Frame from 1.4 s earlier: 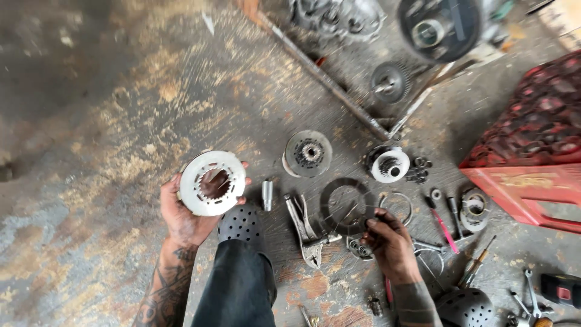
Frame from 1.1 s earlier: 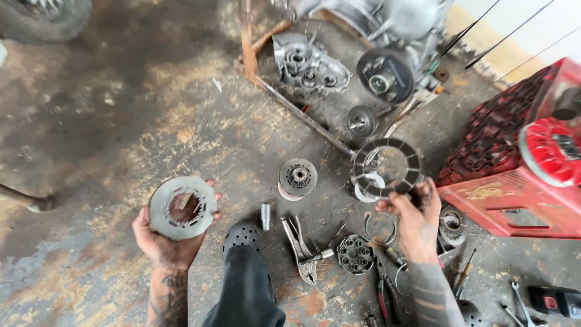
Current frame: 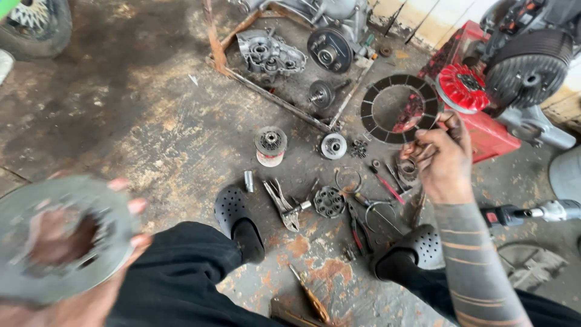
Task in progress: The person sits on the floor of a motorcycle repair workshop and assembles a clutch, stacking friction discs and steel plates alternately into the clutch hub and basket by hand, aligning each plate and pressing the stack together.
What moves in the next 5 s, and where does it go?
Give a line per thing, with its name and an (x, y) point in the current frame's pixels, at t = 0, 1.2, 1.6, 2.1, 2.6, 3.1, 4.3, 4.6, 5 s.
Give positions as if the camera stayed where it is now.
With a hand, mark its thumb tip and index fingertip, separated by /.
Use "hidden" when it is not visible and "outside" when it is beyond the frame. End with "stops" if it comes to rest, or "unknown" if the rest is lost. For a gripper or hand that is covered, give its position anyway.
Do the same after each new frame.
stack of clutch plates with silver steel top plate: (59, 238) (316, 187) (312, 185) (326, 190) (329, 194) (331, 194) stops
dark segmented clutch friction disc: (399, 109) (428, 172) (425, 175) (417, 179) (405, 184) (406, 188) (405, 187) (408, 184) (411, 185)
left hand: (47, 234)/(64, 190) (291, 174)/(322, 160) (284, 171)/(308, 150) (299, 168)/(343, 164) (299, 173)/(349, 170) (300, 173)/(352, 170) (303, 174)/(352, 168) (303, 173)/(353, 166) (306, 171)/(355, 165)
right hand: (425, 138)/(433, 117) (452, 201)/(460, 190) (456, 195)/(456, 184) (447, 203)/(454, 190) (431, 209)/(442, 195) (432, 212)/(443, 197) (431, 209)/(436, 197) (431, 208)/(442, 198) (427, 203)/(441, 198)

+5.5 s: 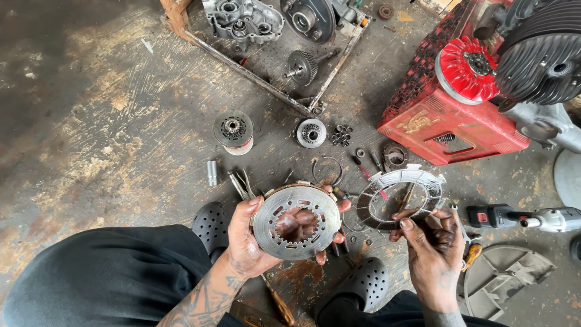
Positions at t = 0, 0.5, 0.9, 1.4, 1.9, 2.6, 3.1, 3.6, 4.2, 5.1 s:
stack of clutch plates with silver steel top plate: (296, 222) (295, 219) (296, 218) (295, 219) (292, 217) (291, 218) (306, 223) (317, 232) (323, 225) (327, 227)
dark segmented clutch friction disc: (399, 199) (395, 195) (395, 195) (398, 197) (391, 202) (385, 215) (397, 201) (398, 200) (342, 230) (336, 231)
left hand: (257, 197)/(328, 185) (260, 197)/(327, 184) (259, 195)/(328, 183) (258, 196)/(327, 186) (255, 195)/(322, 184) (255, 195)/(322, 184) (277, 203)/(332, 189) (311, 247)/(328, 188) (339, 254)/(320, 186) (334, 257)/(327, 192)
right hand: (410, 226)/(427, 212) (414, 226)/(429, 207) (423, 228)/(435, 207) (427, 228)/(441, 210) (420, 228)/(425, 217) (415, 231)/(420, 224) (427, 231)/(439, 217) (425, 232)/(437, 216) (340, 269)/(355, 239) (331, 273)/(344, 243)

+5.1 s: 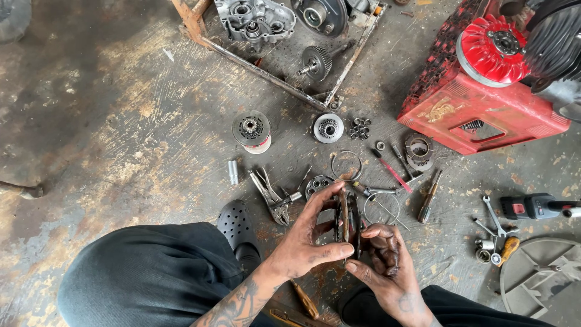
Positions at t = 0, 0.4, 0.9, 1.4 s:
left hand: (351, 254)/(344, 187) (352, 258)/(350, 190) (359, 266)/(357, 195) (360, 268)/(357, 196)

